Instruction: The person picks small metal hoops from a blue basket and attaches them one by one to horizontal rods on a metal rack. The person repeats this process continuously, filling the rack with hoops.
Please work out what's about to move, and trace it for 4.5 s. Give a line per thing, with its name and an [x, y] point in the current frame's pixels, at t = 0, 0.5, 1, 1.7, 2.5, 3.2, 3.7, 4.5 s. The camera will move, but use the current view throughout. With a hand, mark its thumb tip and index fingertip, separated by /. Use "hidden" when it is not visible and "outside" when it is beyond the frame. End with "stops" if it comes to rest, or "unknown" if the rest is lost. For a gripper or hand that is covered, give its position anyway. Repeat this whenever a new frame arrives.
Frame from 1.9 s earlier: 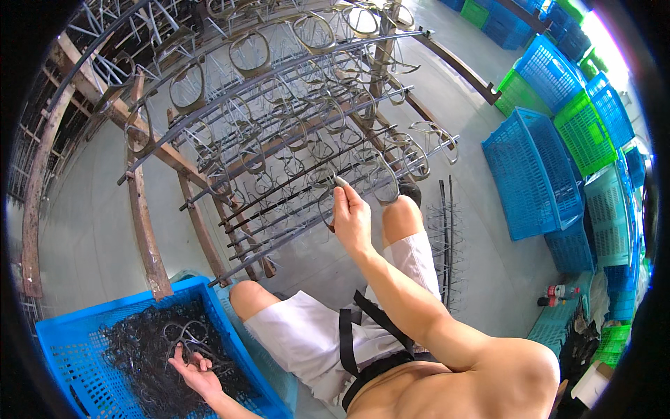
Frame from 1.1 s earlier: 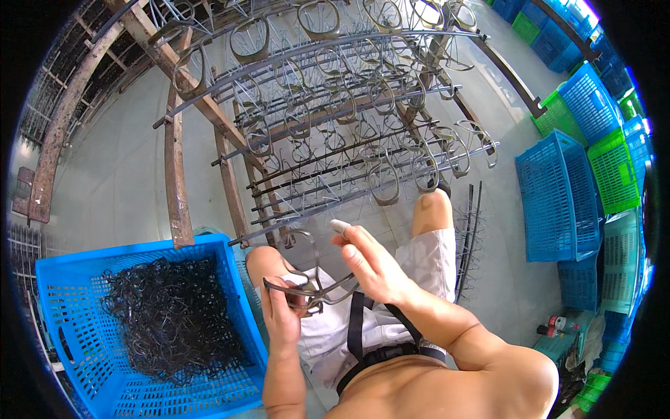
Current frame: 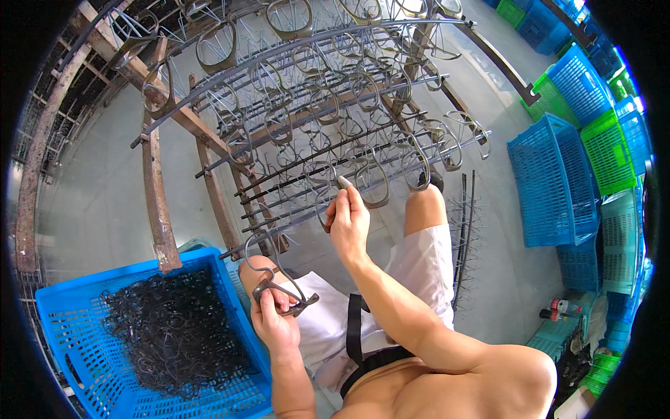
dark eyeglass-frame hoop: hidden hidden [290, 285] [289, 211] [288, 217] [280, 215] [273, 218] [271, 219]
dark eyeglass-frame hoop: [272, 274] [272, 270] [252, 277] [239, 225] [246, 227] [247, 228] [246, 228] [247, 214]
left hand: [265, 291]/[271, 285] [264, 286]/[273, 269] [251, 284]/[265, 268] [267, 234]/[268, 230] [268, 233]/[271, 226] [261, 236]/[268, 227] [263, 233]/[270, 232] [258, 197]/[260, 208]
right hand: [341, 193]/[338, 181] [326, 194]/[329, 181] [304, 277]/[301, 264] [301, 214]/[308, 200] [297, 219]/[306, 201] [288, 226]/[295, 201] [282, 229]/[287, 205] [282, 230]/[287, 206]

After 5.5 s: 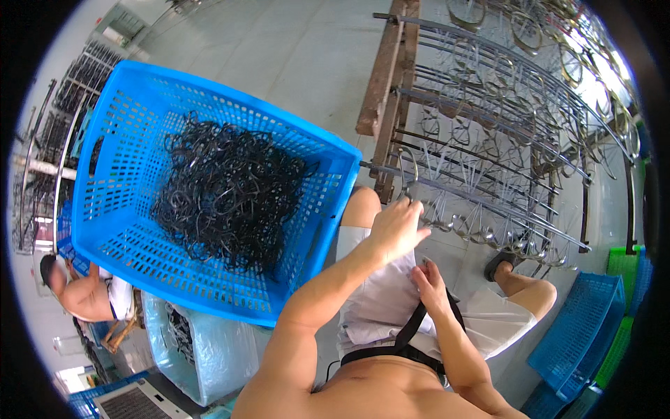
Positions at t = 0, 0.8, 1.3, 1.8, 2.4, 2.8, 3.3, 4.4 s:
dark eyeglass-frame hoop: [408, 178] [466, 231] [596, 264] [578, 232] [572, 233] [573, 230] [575, 231] [579, 236]
bunch of dark eyeglass-frame hoops: hidden hidden hidden hidden hidden [287, 191] [344, 211] [443, 226]
left hand: [425, 226]/[416, 210] [360, 231]/[354, 220] [230, 200]/[206, 187] [257, 201]/[229, 205] [273, 203]/[254, 208] [282, 201]/[272, 202] [333, 219]/[332, 189] [408, 250]/[444, 217]
right hand: [418, 267]/[421, 260] [459, 250]/[467, 232] [595, 277]/[596, 273] [587, 238]/[586, 235] [582, 239]/[580, 233] [580, 238]/[578, 233] [583, 237]/[581, 232] [448, 309]/[453, 292]

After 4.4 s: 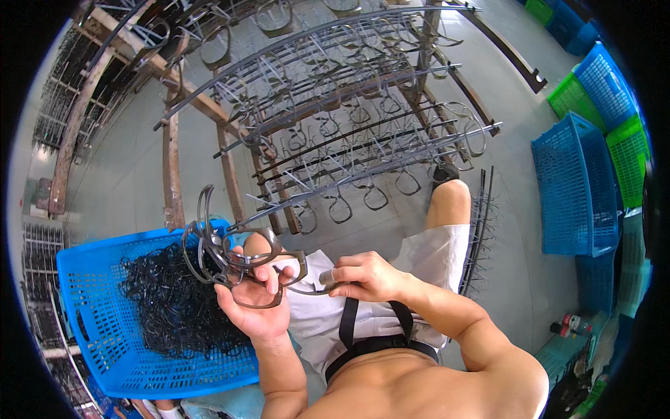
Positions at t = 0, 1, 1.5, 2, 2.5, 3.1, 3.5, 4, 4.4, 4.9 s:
bunch of dark eyeglass-frame hoops: [237, 257] [395, 328] [362, 253] [349, 246] [342, 240] [328, 244] [336, 255] [313, 273] [319, 251] [329, 236]
dark eyeglass-frame hoop: [309, 279] [369, 238] [439, 143] stops
dark eyeglass-frame hoop: hidden hidden hidden hidden hidden hidden [354, 216] [377, 183] [364, 234] [357, 234]
left hand: [215, 289]/[237, 250] [374, 359]/[393, 323] [358, 296]/[345, 262] [348, 284]/[334, 253] [346, 277]/[328, 248] [343, 280]/[323, 251] [337, 286]/[313, 245] [312, 291]/[300, 252] [334, 283]/[313, 243] [344, 261]/[313, 241]
right hand: [335, 300]/[330, 284] [384, 236]/[387, 235] [452, 131]/[446, 128] [447, 133]/[439, 131] [438, 134]/[435, 130] [358, 222]/[355, 184] [365, 203]/[355, 200] [420, 165]/[410, 152] [353, 203]/[349, 196] [368, 239]/[367, 221]

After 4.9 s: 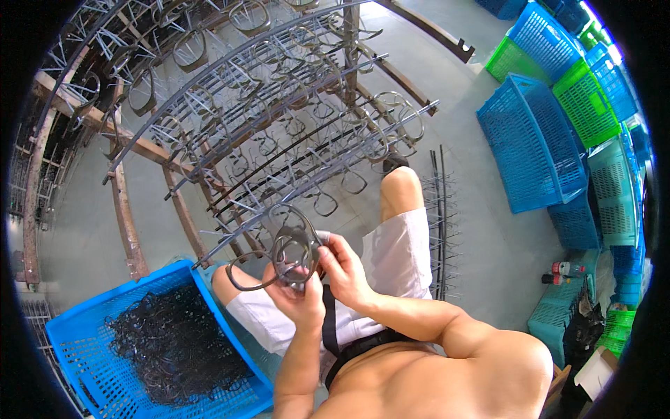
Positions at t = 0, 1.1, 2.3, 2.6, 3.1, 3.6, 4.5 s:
bunch of dark eyeglass-frame hoops: [285, 255] [256, 261] [263, 262] [265, 263] [263, 260] [262, 261] [271, 270]
dark eyeglass-frame hoop: [312, 246] [332, 155] [324, 163] [322, 163] [321, 162] [324, 159] [328, 166]
left hand: [306, 275]/[271, 263] [275, 282]/[247, 263] [285, 282]/[259, 266] [284, 281]/[259, 266] [284, 280]/[263, 264] [283, 282]/[262, 265] [269, 291]/[257, 270]
right hand: [324, 248]/[318, 232] [351, 153]/[345, 148] [337, 161]/[334, 150] [336, 159]/[335, 149] [332, 157]/[332, 146] [336, 155]/[337, 144] [293, 260]/[290, 249]

